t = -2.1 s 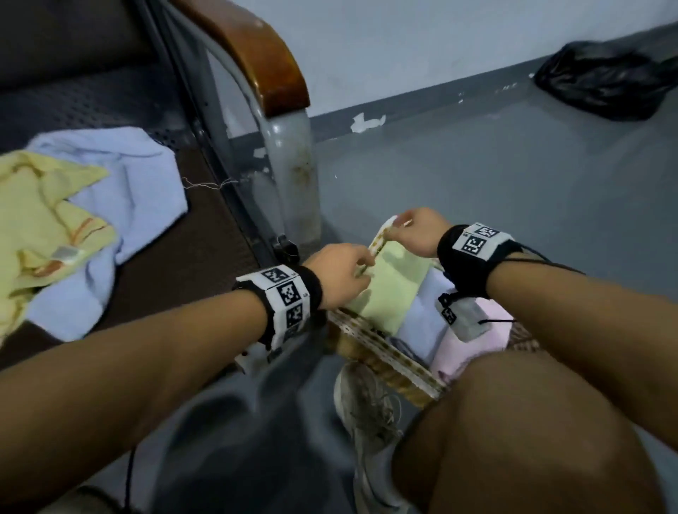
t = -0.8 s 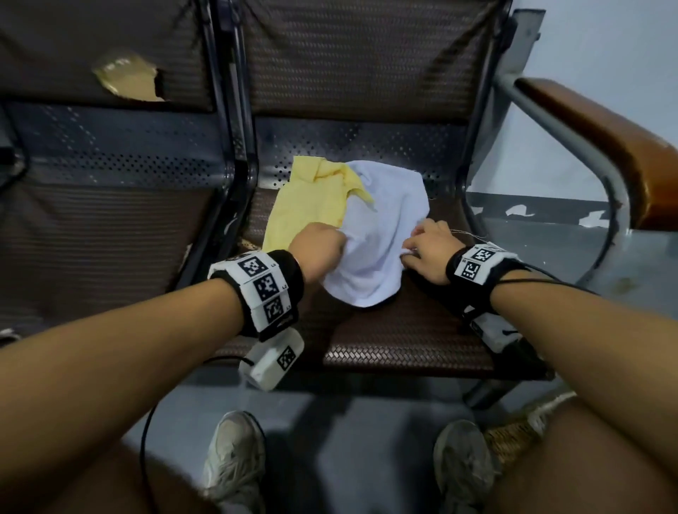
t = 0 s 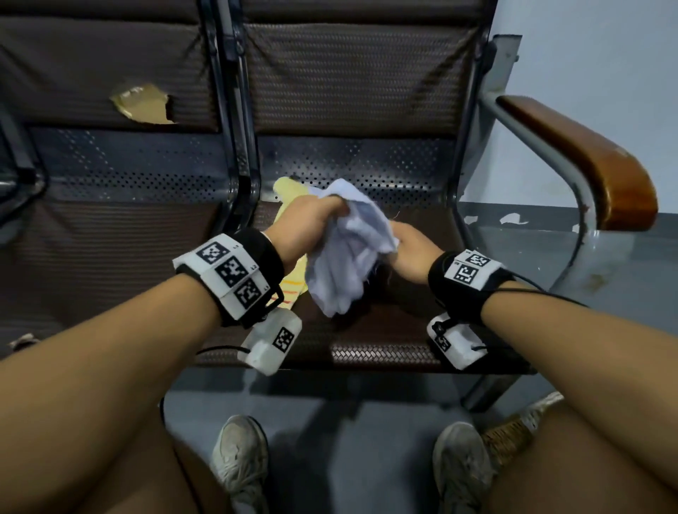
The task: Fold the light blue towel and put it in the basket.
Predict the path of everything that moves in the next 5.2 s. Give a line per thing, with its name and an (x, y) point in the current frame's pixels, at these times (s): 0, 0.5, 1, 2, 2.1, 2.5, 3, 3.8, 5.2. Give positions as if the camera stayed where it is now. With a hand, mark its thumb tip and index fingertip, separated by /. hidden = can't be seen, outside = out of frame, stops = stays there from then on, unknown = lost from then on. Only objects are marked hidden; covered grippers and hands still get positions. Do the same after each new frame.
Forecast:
light blue towel: (347, 246) (359, 279) (355, 285) (374, 262) (368, 257) (354, 249) (364, 243) (369, 258) (382, 181)
left hand: (346, 210)/(353, 215) (364, 231)/(364, 241) (356, 257)/(351, 227) (334, 218)/(325, 220) (319, 204)/(321, 223) (345, 203)/(353, 199) (297, 183)/(300, 180) (274, 210)/(292, 201) (273, 11)/(260, 80)
right hand: (370, 242)/(363, 245) (373, 236)/(373, 237) (351, 247)/(376, 241) (428, 220)/(445, 240) (414, 215)/(429, 229) (364, 260)/(380, 281) (407, 206)/(400, 219) (426, 229)/(441, 258) (487, 77)/(483, 111)

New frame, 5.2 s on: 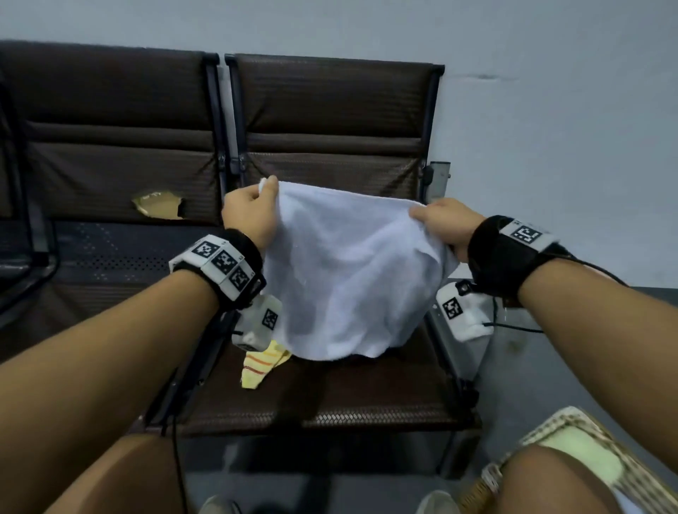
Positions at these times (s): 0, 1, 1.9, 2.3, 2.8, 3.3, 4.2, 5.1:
light blue towel: (350, 270) (359, 301) (358, 367) (355, 340) (353, 341) (359, 354) (363, 350) (623, 475)
left hand: (274, 176)/(263, 215) (345, 214)/(341, 224) (331, 366)/(336, 363) (327, 319)/(328, 310) (344, 375)/(340, 344) (331, 342)/(324, 349) (352, 328)/(351, 315) (602, 486)/(595, 465)
right hand: (408, 213)/(411, 230) (387, 236)/(401, 244) (386, 361)/(393, 366) (386, 314)/(381, 309) (373, 376)/(372, 349) (386, 340)/(394, 349) (359, 337)/(353, 305) (652, 453)/(641, 445)

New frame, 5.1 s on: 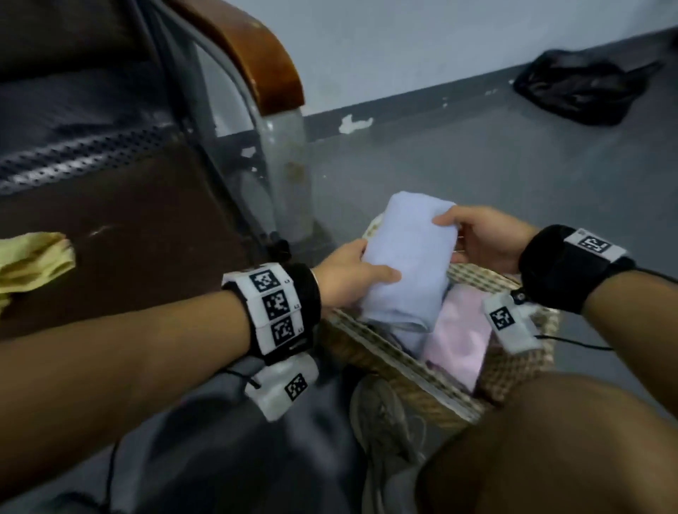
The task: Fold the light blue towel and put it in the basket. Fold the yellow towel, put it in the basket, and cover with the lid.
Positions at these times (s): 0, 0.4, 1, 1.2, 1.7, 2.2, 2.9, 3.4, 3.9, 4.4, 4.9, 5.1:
light blue towel: (409, 258) (478, 327) (477, 333) (477, 333) hidden hidden hidden hidden hidden hidden hidden hidden
yellow striped towel: (34, 261) (34, 261) (34, 261) (34, 261) (48, 253) (64, 262) (135, 237) (170, 223) (197, 283) (203, 269) (197, 252) (195, 252)
left hand: (399, 275)/(393, 259) (466, 328)/(449, 326) (409, 260)/(410, 259) (305, 217)/(306, 218) outside outside outside (11, 276)/(27, 230) (57, 264)/(23, 259) (52, 262)/(33, 271) (8, 218)/outside outside
right hand: (434, 224)/(427, 221) (488, 302)/(484, 302) (424, 249)/(423, 250) (312, 206)/(307, 209) outside (19, 303)/outside (55, 219)/(49, 196) (18, 152)/outside (22, 280)/(50, 261) (73, 173)/(54, 193) (111, 138)/(86, 155) (116, 141)/(119, 161)

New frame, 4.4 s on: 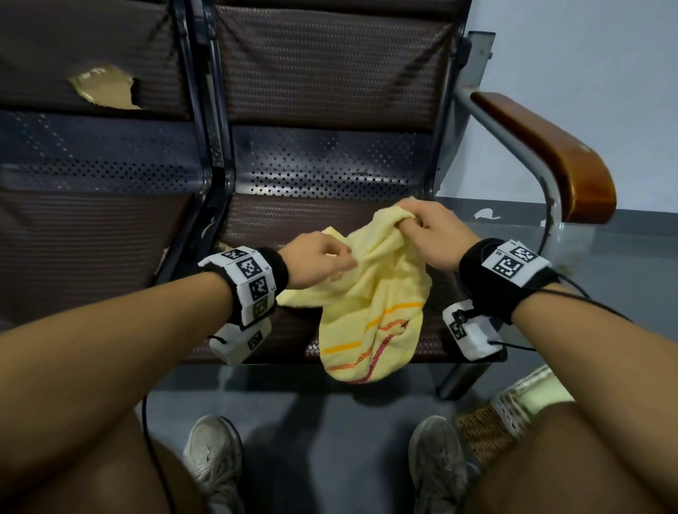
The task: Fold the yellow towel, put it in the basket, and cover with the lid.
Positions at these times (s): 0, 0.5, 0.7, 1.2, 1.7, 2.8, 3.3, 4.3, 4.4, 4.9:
yellow striped towel: (373, 297) (377, 281) (377, 279) (376, 279) (369, 292) (366, 288) (368, 280) (374, 284) (377, 281) (378, 293)
left hand: (355, 267)/(340, 267) (347, 229)/(330, 236) (349, 214)/(339, 207) (320, 210)/(306, 223) (351, 184)/(351, 196) (336, 196)/(338, 199) (286, 185)/(299, 205) (289, 201)/(286, 209) (272, 186)/(276, 212) (276, 218)/(281, 208)
right hand: (402, 217)/(383, 225) (434, 202)/(412, 207) (435, 205)/(437, 220) (445, 197)/(446, 218) (383, 235)/(370, 252) (368, 213)/(367, 226) (389, 233)/(408, 259) (432, 224)/(436, 243) (422, 224)/(438, 239) (427, 236)/(440, 235)

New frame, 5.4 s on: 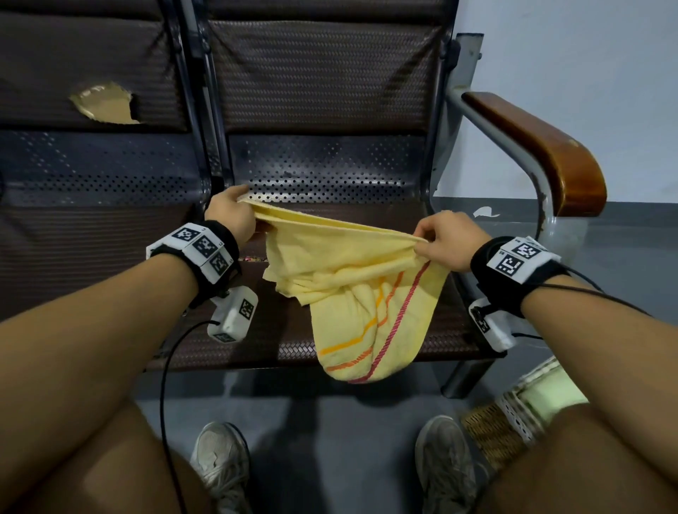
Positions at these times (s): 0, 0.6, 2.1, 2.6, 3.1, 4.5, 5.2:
yellow striped towel: (362, 286) (357, 240) (379, 213) (368, 154) (360, 281) (353, 280) (370, 265)
left hand: (240, 211)/(256, 195) (246, 118)/(246, 139) (363, 144)/(368, 107) (333, 27)/(346, 24) (316, 276)/(324, 274) (314, 271)/(315, 276) (353, 252)/(341, 241)
right hand: (416, 248)/(415, 250) (439, 176)/(432, 185) (407, 128)/(371, 123) (434, 41)/(438, 60) (391, 269)/(396, 283) (377, 258)/(387, 263) (378, 272)/(387, 213)

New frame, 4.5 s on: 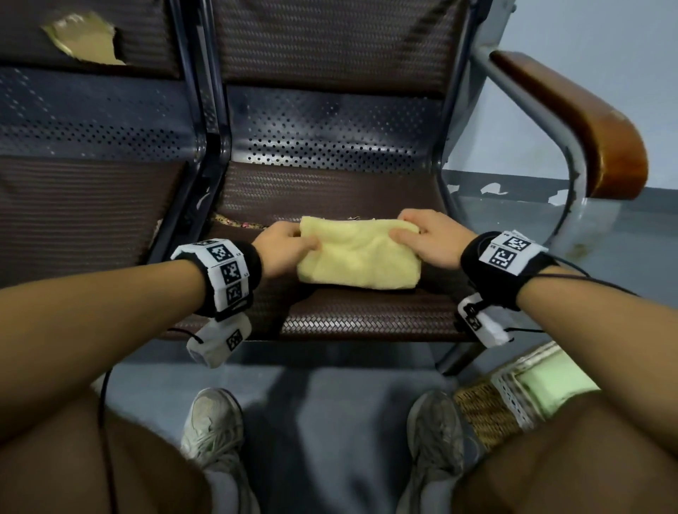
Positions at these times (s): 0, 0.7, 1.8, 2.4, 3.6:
yellow striped towel: (358, 253) (377, 238) (634, 442) (601, 447) hidden
wicker basket with checked lining: (521, 394) (521, 394) (521, 394) (521, 394) outside
left hand: (319, 243)/(319, 248) (362, 224)/(349, 212) (640, 433)/(603, 408) (612, 324)/(600, 328) (569, 372)/(552, 363)
right hand: (387, 232)/(396, 239) (388, 248)/(401, 184) outside outside outside

